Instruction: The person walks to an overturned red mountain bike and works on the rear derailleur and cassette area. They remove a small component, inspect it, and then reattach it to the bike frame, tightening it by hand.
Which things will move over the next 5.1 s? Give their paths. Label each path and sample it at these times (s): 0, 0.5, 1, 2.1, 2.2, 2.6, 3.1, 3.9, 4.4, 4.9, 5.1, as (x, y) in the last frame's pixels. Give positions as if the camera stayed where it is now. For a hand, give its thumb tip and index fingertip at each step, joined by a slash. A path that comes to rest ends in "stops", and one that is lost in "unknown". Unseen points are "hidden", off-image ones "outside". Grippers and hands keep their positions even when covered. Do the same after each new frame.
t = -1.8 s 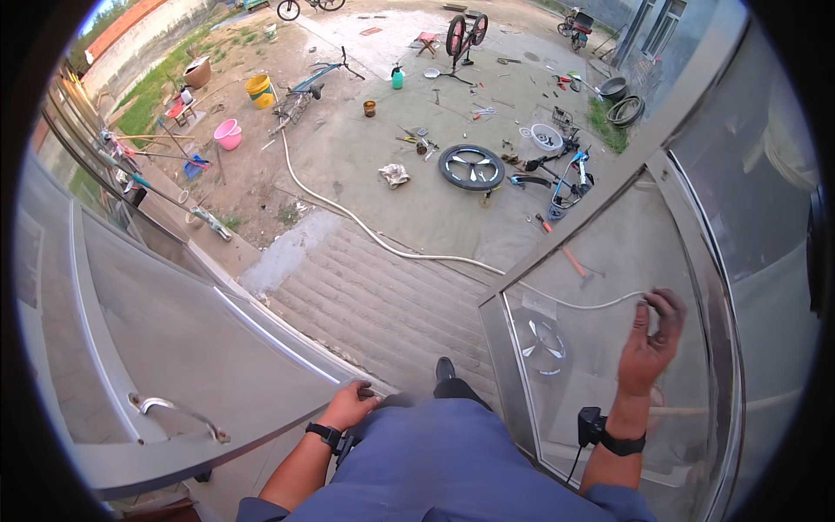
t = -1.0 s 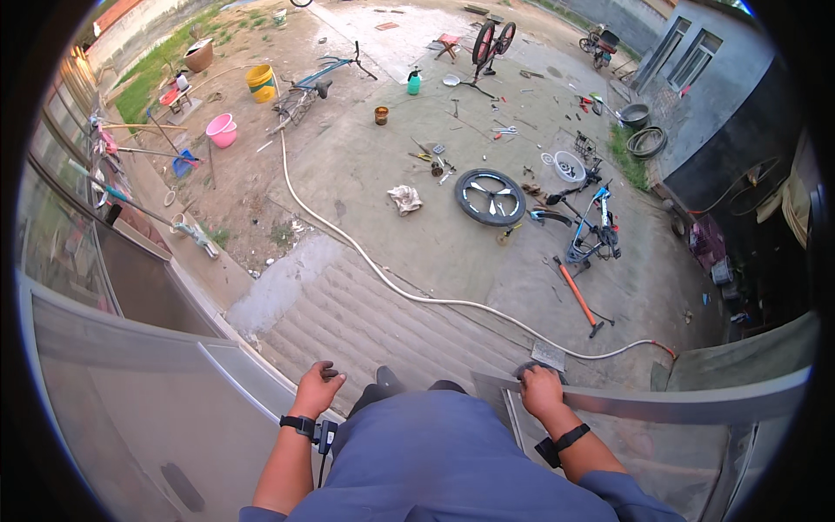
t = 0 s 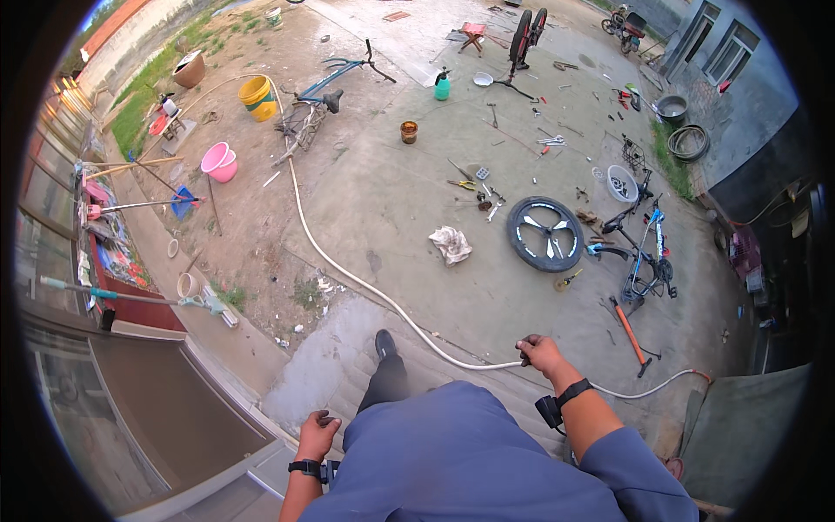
left hand: (338, 420)/(325, 411) (323, 266)/(314, 261) (358, 166)/(349, 168) (438, 48)/(431, 52) (441, 45)/(434, 49) (452, 33)/(446, 37) (453, 13)/(449, 16) (483, 6)/(481, 8) (505, 9)/(504, 12) (511, 22)/(512, 25) (513, 30)/(514, 34)
right hand: (517, 345)/(516, 349) (497, 303)/(495, 302) (498, 162)/(498, 164) (511, 62)/(511, 64) (507, 50)/(506, 52) (496, 26)/(495, 27) (499, 20)/(499, 21) (517, 21)/(517, 22) (514, 21)/(513, 23) (505, 27)/(504, 29) (507, 34)/(507, 36)

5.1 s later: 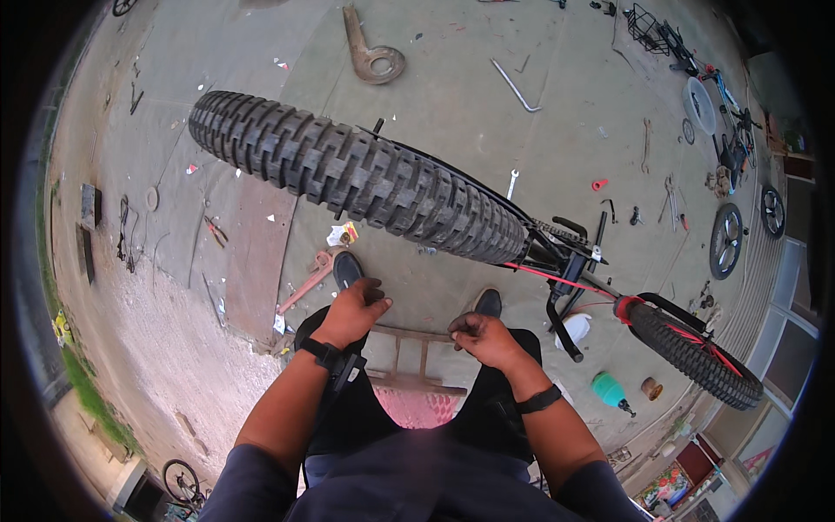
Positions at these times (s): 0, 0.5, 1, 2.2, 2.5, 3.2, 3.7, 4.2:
left hand: (386, 304)/(376, 285) (418, 283)/(410, 258) (389, 281)/(380, 252) (405, 226)/(406, 202) stops
right hand: (453, 337)/(450, 330) (450, 295)/(444, 293) (465, 291)/(461, 280) (434, 227)/(428, 212) (439, 223)/(425, 208) (440, 225)/(430, 211) (429, 225)/(437, 203) (422, 218)/(429, 204)

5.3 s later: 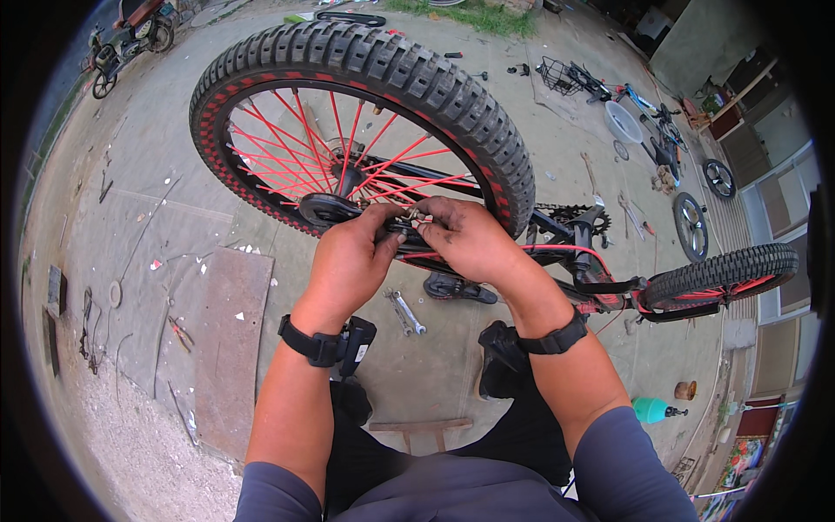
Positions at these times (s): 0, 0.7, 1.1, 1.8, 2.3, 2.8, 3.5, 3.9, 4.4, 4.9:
left hand: (395, 239)/(395, 211) (395, 238)/(388, 208) (395, 239)/(382, 215) (400, 240)/(373, 229) (398, 239)/(372, 231) (398, 239)/(372, 231) (395, 240)/(370, 233) (396, 240)/(371, 232) (398, 241)/(384, 211) (399, 240)/(393, 213)

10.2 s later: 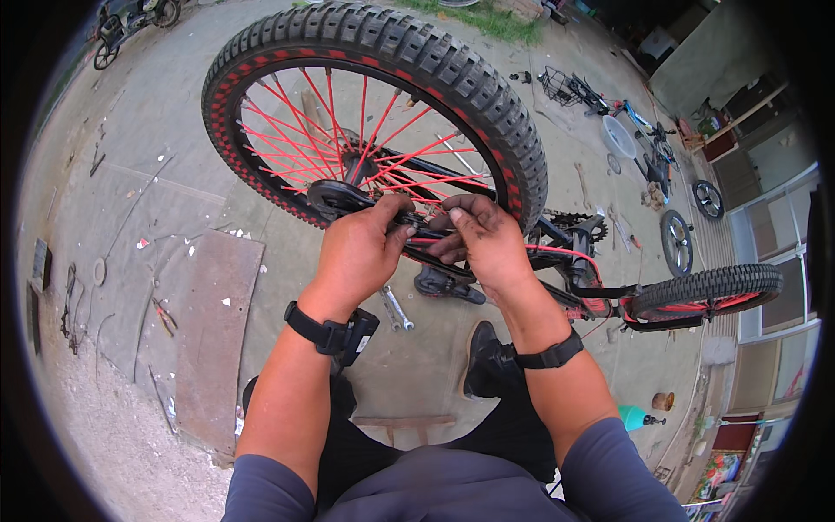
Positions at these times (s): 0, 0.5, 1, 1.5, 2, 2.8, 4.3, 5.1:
small silver bolt: hidden (452, 215) (443, 215) (427, 210) (428, 208) (418, 211) (410, 226) (414, 225)
left hand: (407, 230)/(404, 204) (406, 231)/(405, 204) (406, 231)/(405, 203) (405, 230)/(405, 202) (404, 230)/(405, 203) (395, 230)/(397, 207) (408, 232)/(404, 235) (413, 228)/(405, 234)
right hand: (454, 210)/(441, 207) (459, 208)/(443, 203) (445, 213)/(436, 205) (426, 209)/(417, 202) (426, 212)/(415, 209) (427, 214)/(413, 213) (428, 218)/(412, 213) (438, 225)/(413, 214)

